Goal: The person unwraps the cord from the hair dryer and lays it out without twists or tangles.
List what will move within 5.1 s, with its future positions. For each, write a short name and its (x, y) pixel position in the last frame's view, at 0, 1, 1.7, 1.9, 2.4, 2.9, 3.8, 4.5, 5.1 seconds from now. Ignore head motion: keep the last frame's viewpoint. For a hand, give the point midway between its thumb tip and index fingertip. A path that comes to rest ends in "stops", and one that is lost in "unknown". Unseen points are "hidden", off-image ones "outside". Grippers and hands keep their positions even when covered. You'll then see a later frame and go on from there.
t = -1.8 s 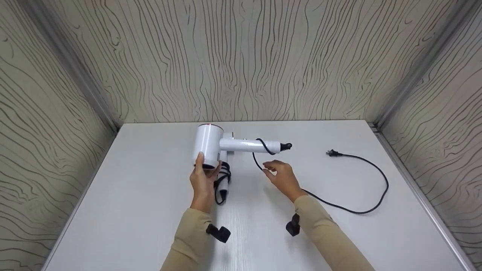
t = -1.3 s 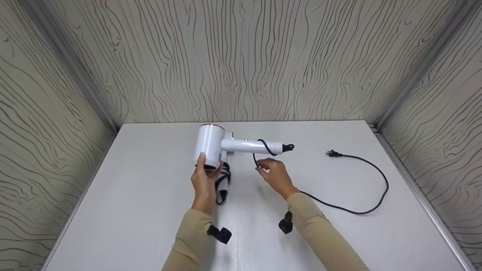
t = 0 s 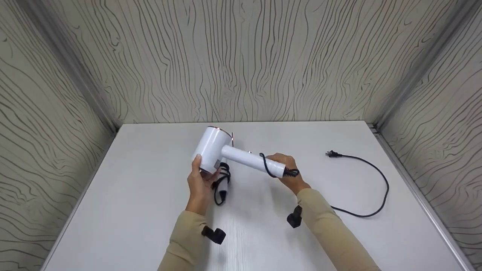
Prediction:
white hair dryer with long black cord: (230, 153) (235, 162) (235, 162) (232, 159) (225, 154) (221, 149) (220, 147) stops
left hand: (209, 162) (215, 167) (215, 169) (213, 168) (205, 167) (201, 163) (198, 160) stops
right hand: (271, 169) (283, 160) (288, 159) (289, 160) (290, 164) (288, 170) (290, 172) (288, 175) (283, 174)

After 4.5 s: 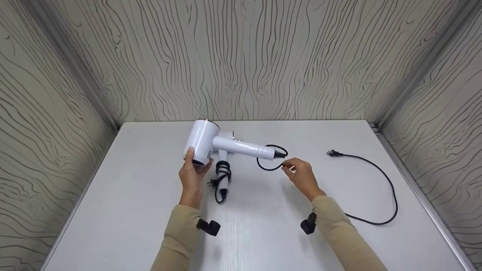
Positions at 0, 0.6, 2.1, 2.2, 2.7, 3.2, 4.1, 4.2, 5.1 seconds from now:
white hair dryer with long black cord: (221, 143) (220, 142) (225, 150) (225, 150) (223, 152) (219, 152) (220, 152) (223, 153) (243, 165)
left hand: (200, 156) (199, 156) (203, 158) (202, 159) (202, 159) (199, 159) (200, 157) (202, 158) (225, 165)
right hand: (288, 173) (284, 172) (285, 163) (287, 162) (298, 160) (311, 163) (329, 174) (330, 174) (339, 173)

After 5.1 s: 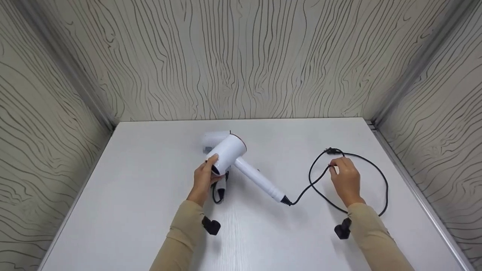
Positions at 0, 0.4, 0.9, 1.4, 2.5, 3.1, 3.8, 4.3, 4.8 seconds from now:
white hair dryer with long black cord: (241, 164) (257, 173) (264, 177) (268, 178) stops
left hand: (223, 165) (239, 171) (249, 176) (253, 178) (250, 178) (252, 187) (255, 199) (250, 200) (248, 200)
right hand: (337, 171) (333, 173) (332, 175) (330, 175) (325, 176) (325, 177) (326, 182) (328, 182) (309, 186)

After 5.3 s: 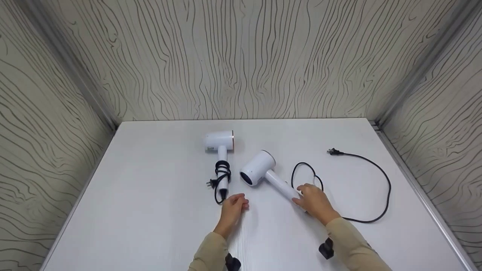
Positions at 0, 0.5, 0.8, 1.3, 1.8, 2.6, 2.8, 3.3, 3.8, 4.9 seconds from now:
white hair dryer with long black cord: (271, 176) (271, 176) (272, 174) (278, 161) (285, 151) (287, 146) stops
left hand: (250, 204) (249, 204) (250, 204) (249, 204) (248, 204) (250, 204) (251, 204) (253, 204) (261, 204) (306, 191)
right hand: (301, 201) (303, 207) (302, 205) (299, 196) (295, 183) (297, 179) (299, 178) (309, 171) (318, 190) (313, 197)

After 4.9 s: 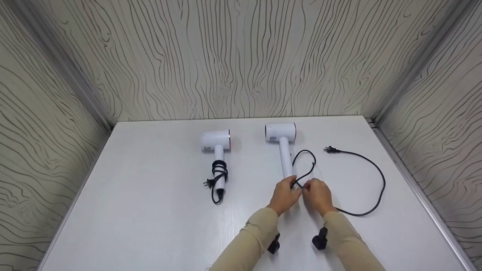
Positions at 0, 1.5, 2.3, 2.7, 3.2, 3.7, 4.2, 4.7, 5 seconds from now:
left hand: (303, 189) (300, 199) (305, 202) (309, 205) (308, 210) (310, 214) (313, 213) stops
right hand: (310, 195) (340, 162) (351, 162) (340, 158) (355, 171) (353, 183) (347, 177) (371, 194) (374, 195)

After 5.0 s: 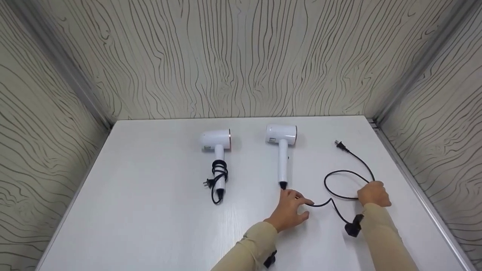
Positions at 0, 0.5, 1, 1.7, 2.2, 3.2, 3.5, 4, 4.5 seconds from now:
left hand: (316, 214) (317, 216) (318, 212) (283, 201) (236, 194) (212, 198) (210, 200) stops
right hand: (375, 196) (357, 182) (366, 185) (311, 189) (293, 197) (262, 192) (251, 192) (241, 186) (231, 182)

